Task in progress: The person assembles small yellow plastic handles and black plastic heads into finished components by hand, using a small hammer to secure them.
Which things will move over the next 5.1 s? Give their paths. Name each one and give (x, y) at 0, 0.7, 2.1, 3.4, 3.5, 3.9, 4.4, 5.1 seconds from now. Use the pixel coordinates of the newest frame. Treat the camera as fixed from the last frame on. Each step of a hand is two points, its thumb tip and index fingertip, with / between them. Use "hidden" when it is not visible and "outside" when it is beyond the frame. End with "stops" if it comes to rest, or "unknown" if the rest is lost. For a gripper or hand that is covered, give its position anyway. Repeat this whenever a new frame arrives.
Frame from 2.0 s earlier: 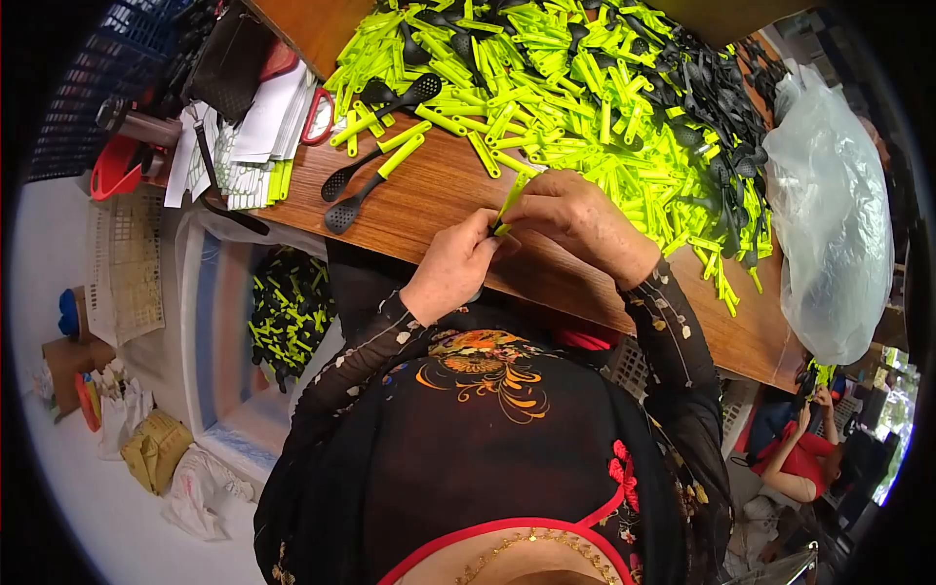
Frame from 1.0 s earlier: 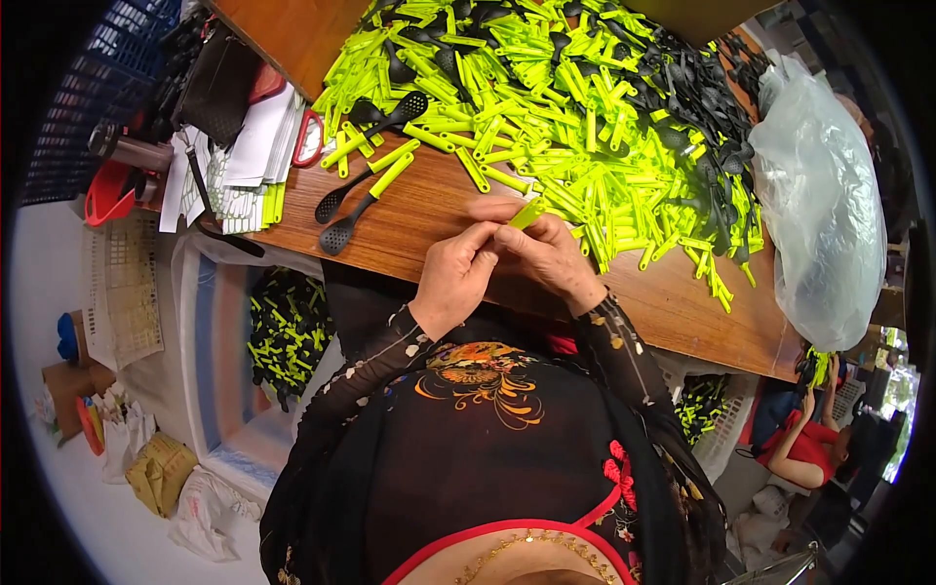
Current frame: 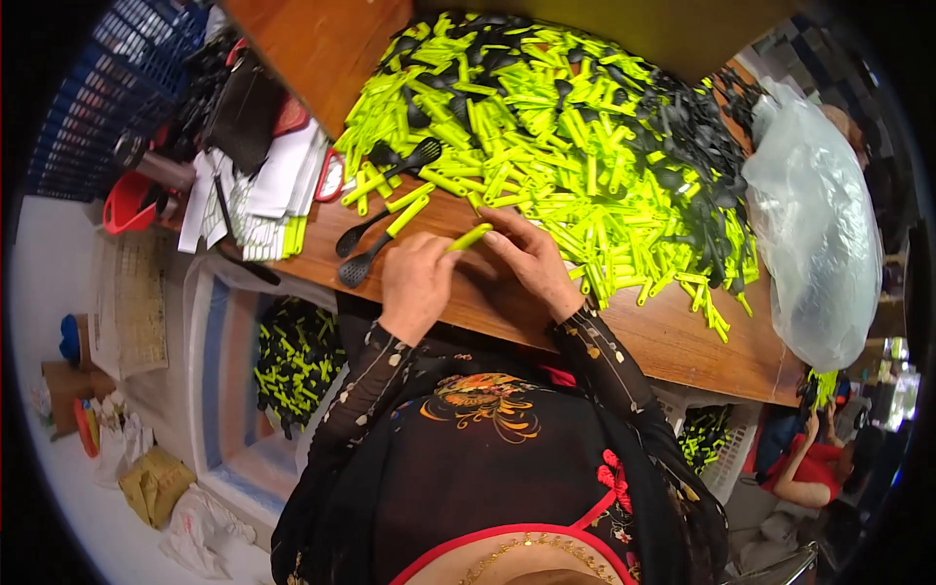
black slotted spoon with yellow handle: (459, 243) (391, 238) stops
black slotted spoon head: hidden hidden (607, 259) (565, 300) (566, 296) (548, 285) (559, 293) (563, 290)
yellow handle half: hidden hidden hidden hidden hidden (635, 267) (596, 274) (584, 280)
yellow handle half: hidden hidden (527, 267) (501, 258) stops
left hand: (455, 255)/(449, 251) (512, 278)/(522, 267) (530, 271)/(536, 251) (571, 281)/(571, 246) (569, 278)/(573, 244) (560, 269)/(567, 255) (566, 298)/(571, 275) (561, 301)/(569, 278)
right hand: (492, 232)/(483, 216) (625, 194)/(624, 177) (612, 248)/(622, 224) (601, 278)/(608, 263) (613, 278)/(620, 265) (628, 267)/(616, 255) (610, 265)/(595, 253) (599, 268)/(596, 244)

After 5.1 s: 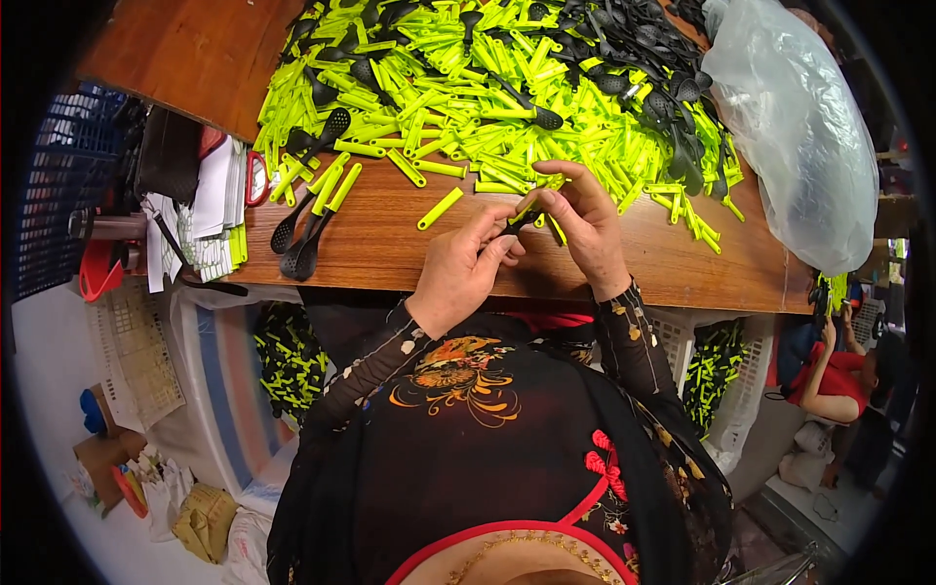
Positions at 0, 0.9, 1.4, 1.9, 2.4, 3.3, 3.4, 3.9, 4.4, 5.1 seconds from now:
black slotted spoon head: (510, 228) (457, 254) (410, 289) (433, 296) (421, 240) (332, 255) stops
yellow handle half: (531, 212) (476, 222) (400, 203) (431, 216) hidden hidden hidden hidden hidden hidden
yellow handle half: (439, 208) (439, 208) (430, 201) (430, 205) (437, 205) (350, 183) stops
black slotted spoon head: (538, 114) (538, 114) (538, 114) (538, 114) (538, 114) (528, 198) (502, 236) (427, 194) (384, 215) (344, 259)
yellow handle half: hidden hidden hidden hidden hidden hidden hidden hidden (477, 198) (448, 233)
left hand: (510, 240)/(516, 213) (467, 262)/(473, 250) (408, 238)/(413, 219) (439, 242)/(445, 222) (432, 234)/(436, 223) (448, 219)/(467, 207) (470, 236)/(488, 231) (435, 206)/(461, 196) (423, 211)/(423, 193) (382, 249)/(380, 235)
right hand: (543, 195)/(535, 169) (467, 237)/(463, 205) (451, 203)/(441, 186) (435, 213)/(424, 177) (423, 216)/(411, 206) (546, 168)/(534, 165) (510, 208)/(502, 206) (521, 122)/(524, 115) (487, 203)/(488, 188) (454, 236)/(455, 219)

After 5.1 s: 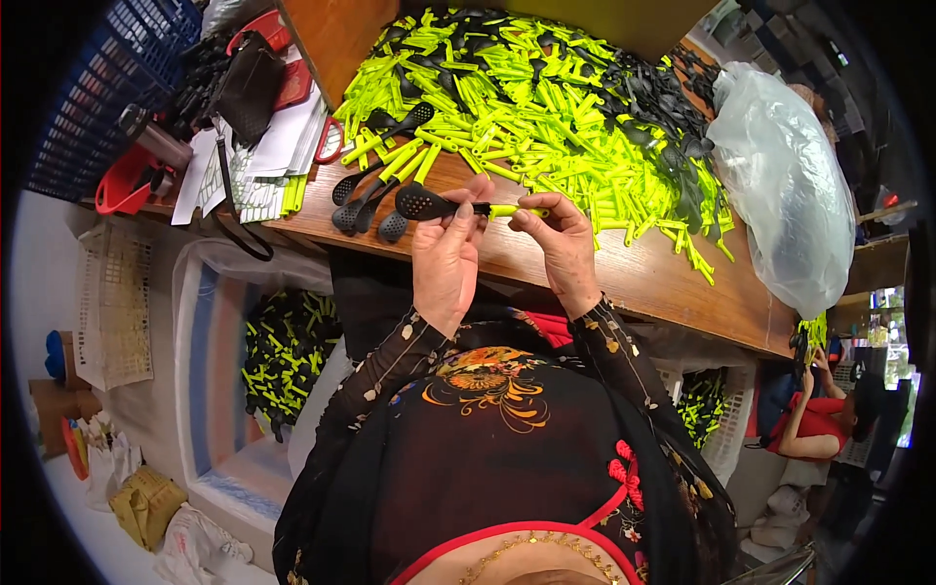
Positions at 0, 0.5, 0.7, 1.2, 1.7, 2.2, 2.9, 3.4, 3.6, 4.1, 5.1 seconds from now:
black slotted spoon head: (430, 205) (366, 272) (325, 281) (331, 280) (323, 239) (476, 146) (488, 149) (470, 162) (467, 176) (456, 174) (460, 144)
yellow handle half: (515, 211) (479, 244) (453, 239) (460, 227) (440, 210) (509, 189) (532, 203) (530, 192) (521, 204) hidden hidden
yellow handle half: hidden hidden hidden hidden hidden hidden hidden (527, 176) (512, 191) (527, 198) (510, 177)
left hand: (463, 207)/(466, 193) (427, 244)/(427, 230) (400, 245)/(398, 232) (404, 239)/(405, 229) (402, 218)/(409, 207) (495, 183)/(497, 172) (504, 185)/(502, 176) (493, 186)/(494, 179) (487, 193)/(490, 183) (494, 185)/(491, 175) (479, 169)/(489, 161)
right hand: (520, 213)/(522, 201) (493, 250)/(496, 234) (471, 245)/(474, 233) (477, 230)/(478, 219) (452, 215)/(441, 200) (527, 202)/(528, 192) (561, 136)/(559, 114) (547, 175)/(545, 169) (531, 200)/(531, 193) (533, 205)/(532, 192) (530, 192)/(525, 177)

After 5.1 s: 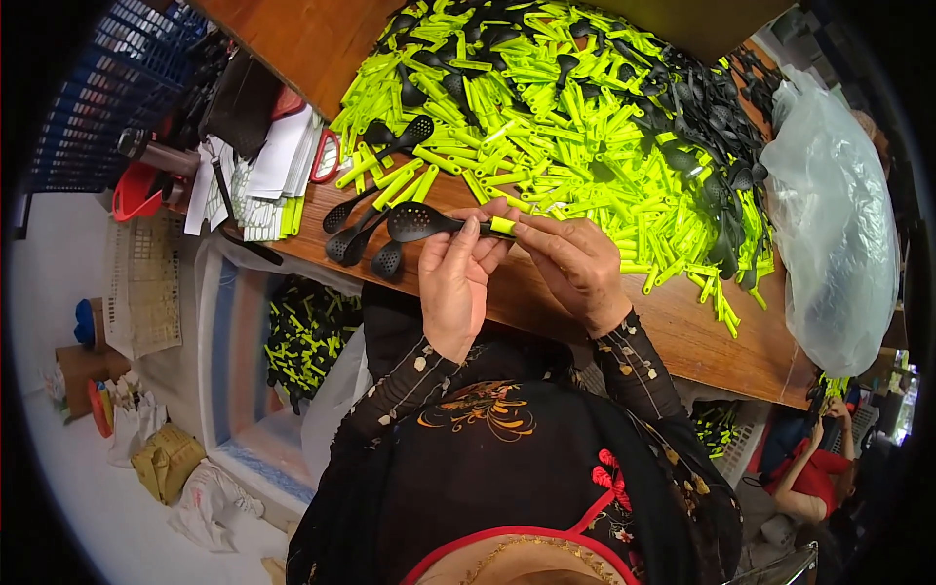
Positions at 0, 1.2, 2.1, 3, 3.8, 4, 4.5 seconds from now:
black slotted spoon head: (424, 222) (433, 229) (440, 250) (499, 343) (450, 306) (447, 306) (442, 326)
yellow handle half: (506, 228) (505, 241) (498, 285) (517, 339) (469, 271) (465, 269) (461, 272)
left hand: (469, 220)/(482, 208) (474, 237)/(478, 225) (475, 285)/(482, 272) (496, 351)/(497, 349) (453, 303)/(464, 296) stops
right hand: (531, 243)/(523, 229) (523, 256)/(515, 235) (509, 288)/(502, 295) (514, 353)/(515, 340) (759, 252)/(763, 244) (746, 222)/(749, 214) (697, 175)/(686, 163)

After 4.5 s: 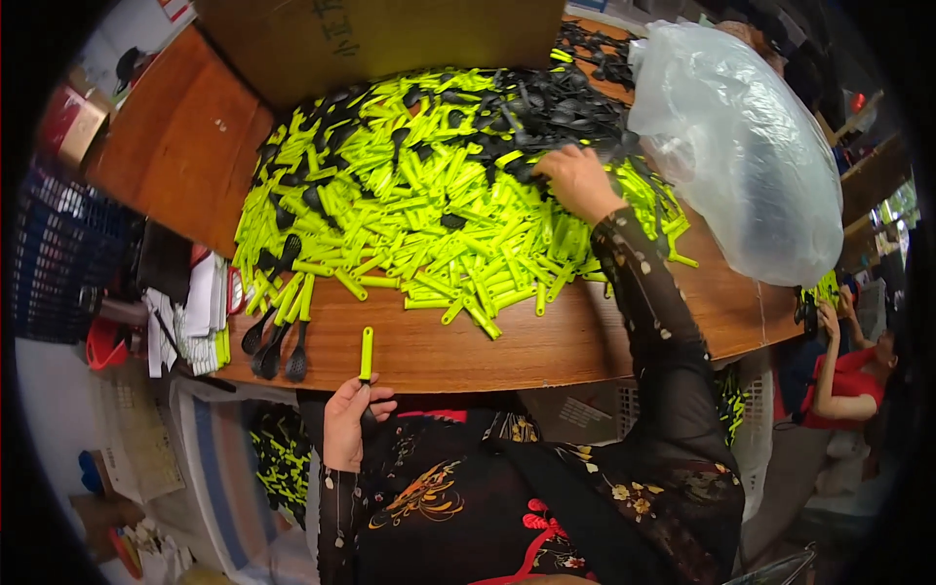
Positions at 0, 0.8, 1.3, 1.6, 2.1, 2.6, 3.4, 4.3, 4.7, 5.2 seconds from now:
black slotted spoon head: (366, 407) (379, 415) (358, 404) (369, 402) (376, 395) (381, 407) (377, 392) (365, 394) (379, 377) (380, 415)
yellow handle half: (367, 354) (368, 359) (354, 368) (362, 362) (371, 360) (372, 360) (374, 359) (366, 360) (383, 347) (387, 375)
small hammer: hidden hidden hidden (548, 172) (382, 337) (364, 353) (382, 326) (395, 299) (454, 288) (408, 329)
left hand: (364, 386)/(373, 377) (370, 391)/(383, 385) (357, 401)/(368, 393) (364, 396)/(378, 383) (373, 393)/(387, 387) (372, 388)/(390, 386) (375, 389)/(392, 388) (368, 400)/(363, 382) (375, 387)/(374, 365) (389, 411)/(380, 400)
right hand: (561, 175)/(545, 169) (568, 172)/(554, 163) (554, 197)/(550, 188) (555, 184)/(549, 172) (399, 339)/(386, 328) (395, 357)/(359, 351) (415, 337)/(382, 325) (417, 319)/(402, 295) (477, 305)/(461, 281) (438, 345)/(408, 328)

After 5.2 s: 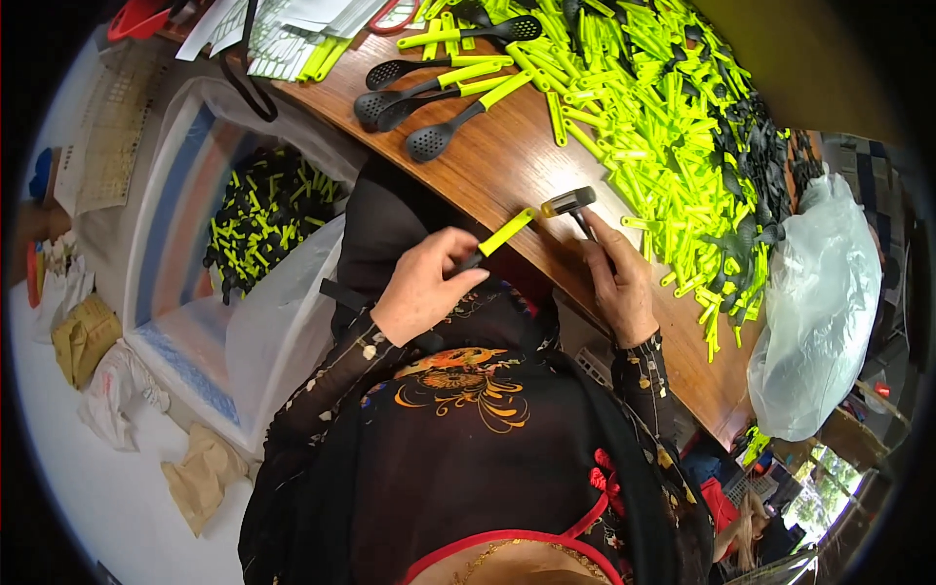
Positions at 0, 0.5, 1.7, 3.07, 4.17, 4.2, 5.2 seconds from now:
black slotted spoon head: (465, 265) (470, 231) (484, 284) (487, 247) (516, 220) (516, 221) (251, 214)
yellow handle half: (507, 231) (500, 215) (469, 201) (542, 223) (546, 198) (546, 197) (249, 173)
small hammer: (575, 211) (523, 220) (528, 212) (598, 174) (567, 169) (565, 169) (547, 153)
left hand: (481, 269)/(475, 249) (466, 239)/(468, 218) (478, 252)/(496, 258) (489, 250)/(493, 223) (526, 228)/(521, 235) (525, 223)/(517, 234) (273, 189)/(247, 173)
right hand: (588, 247)/(582, 212) (561, 262)/(541, 220) (556, 251)/(544, 213) (557, 219)/(561, 179) (531, 204)/(526, 216) (531, 204)/(525, 216) (548, 195)/(547, 163)

